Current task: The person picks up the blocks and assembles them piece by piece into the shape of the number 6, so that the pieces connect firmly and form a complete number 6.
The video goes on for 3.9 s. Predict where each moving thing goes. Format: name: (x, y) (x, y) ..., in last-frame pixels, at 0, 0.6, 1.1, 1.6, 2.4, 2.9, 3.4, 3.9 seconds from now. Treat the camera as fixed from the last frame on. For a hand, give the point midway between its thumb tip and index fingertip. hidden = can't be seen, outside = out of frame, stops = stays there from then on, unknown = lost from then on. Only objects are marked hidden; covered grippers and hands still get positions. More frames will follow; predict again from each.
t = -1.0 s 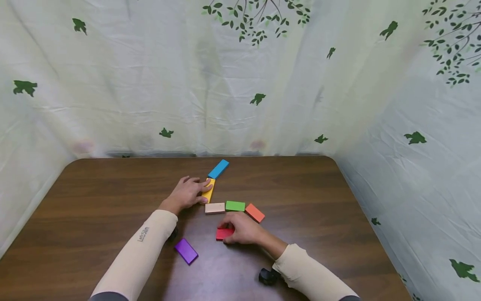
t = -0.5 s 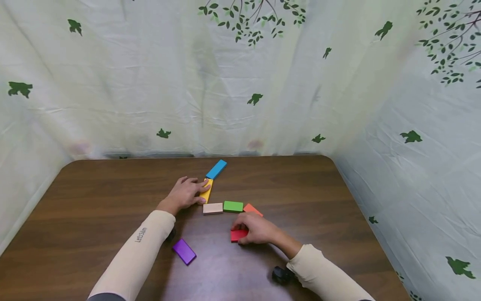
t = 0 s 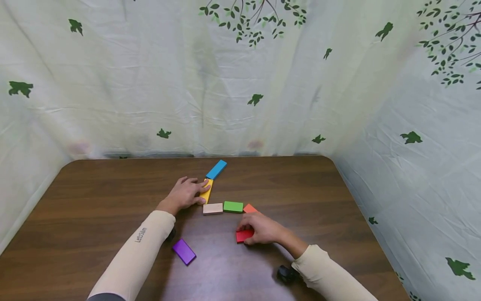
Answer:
right hand: (234, 237) (236, 235) (238, 234) (240, 232) (225, 235) (195, 241) (179, 247) (174, 253)

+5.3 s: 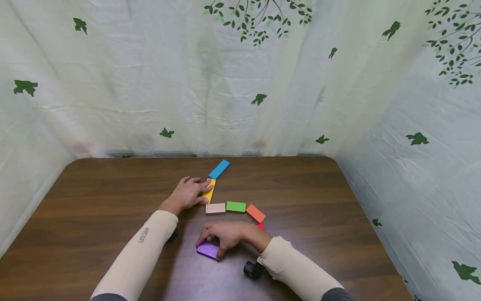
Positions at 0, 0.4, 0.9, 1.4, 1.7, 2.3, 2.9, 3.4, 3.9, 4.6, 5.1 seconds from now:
purple block: (209, 250) (216, 245) (224, 238) (230, 237) stops
right hand: (200, 253) (208, 247) (214, 241) (218, 239) (220, 238) stops

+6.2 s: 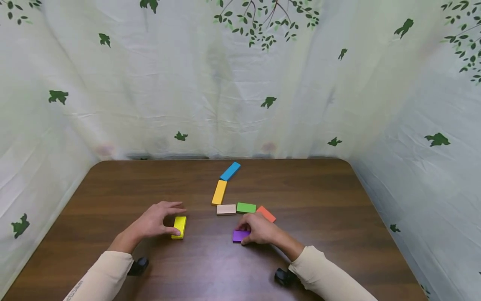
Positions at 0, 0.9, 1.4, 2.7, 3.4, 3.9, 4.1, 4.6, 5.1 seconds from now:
bright yellow block: (179, 227) (179, 227) (179, 227) (201, 220) (207, 217) (210, 215) stops
left hand: (177, 223) (173, 228) (174, 228) (194, 221) (201, 218) (203, 217) (203, 217) stops

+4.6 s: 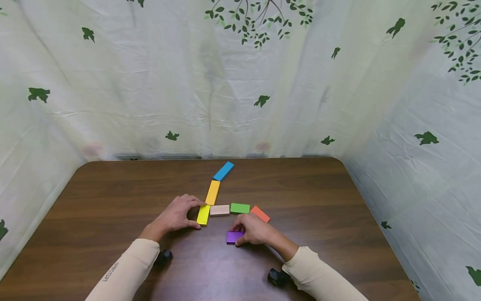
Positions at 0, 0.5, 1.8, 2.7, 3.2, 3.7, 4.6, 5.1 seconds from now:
purple block: (235, 237) (235, 238) (236, 238) (236, 238) (235, 238) (229, 238) (215, 238) (209, 238)
left hand: (197, 216) (197, 215) (203, 206) stops
right hand: (226, 239) (226, 239) (226, 239) (226, 239) (225, 239) (219, 239) (205, 240) (199, 239)

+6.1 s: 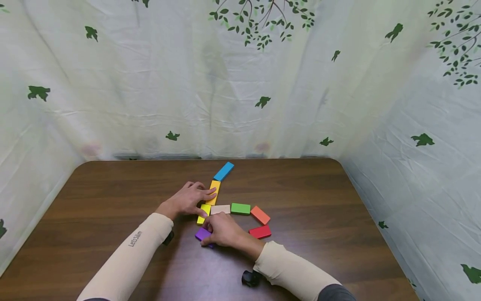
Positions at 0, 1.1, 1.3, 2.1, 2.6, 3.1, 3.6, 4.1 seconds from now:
right hand: (195, 237) (192, 234) (191, 235) (191, 234) (191, 234) (200, 229) (224, 225) (240, 230)

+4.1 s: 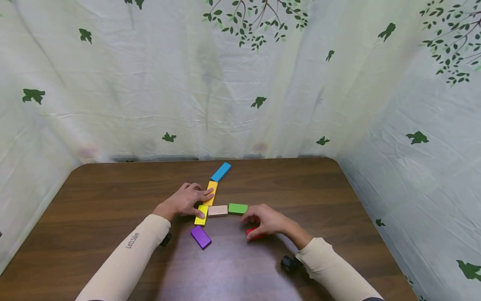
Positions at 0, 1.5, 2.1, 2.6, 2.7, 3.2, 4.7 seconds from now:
red block: (256, 233) (256, 234) (246, 237) (236, 239) (234, 239) (227, 242) (217, 249)
right hand: (237, 230) (246, 235) (237, 239) (227, 241) (225, 241) (217, 244) (207, 251)

